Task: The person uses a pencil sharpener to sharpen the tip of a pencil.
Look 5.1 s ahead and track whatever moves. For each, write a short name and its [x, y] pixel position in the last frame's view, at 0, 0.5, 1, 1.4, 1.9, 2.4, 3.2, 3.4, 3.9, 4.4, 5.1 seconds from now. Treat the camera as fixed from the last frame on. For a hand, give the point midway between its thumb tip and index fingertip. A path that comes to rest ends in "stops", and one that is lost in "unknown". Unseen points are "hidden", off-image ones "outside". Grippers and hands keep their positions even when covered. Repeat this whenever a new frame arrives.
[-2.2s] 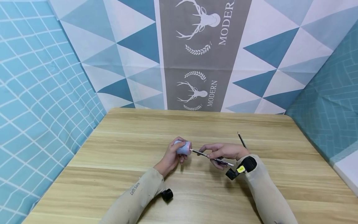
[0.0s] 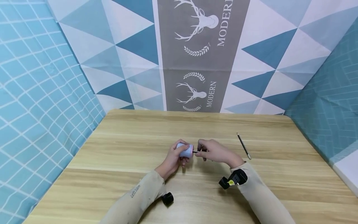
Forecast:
right hand: [196, 154] [205, 152] [200, 155] [202, 158] [200, 152] [196, 155] [197, 154] [198, 150] [198, 152] [201, 152] [197, 149]

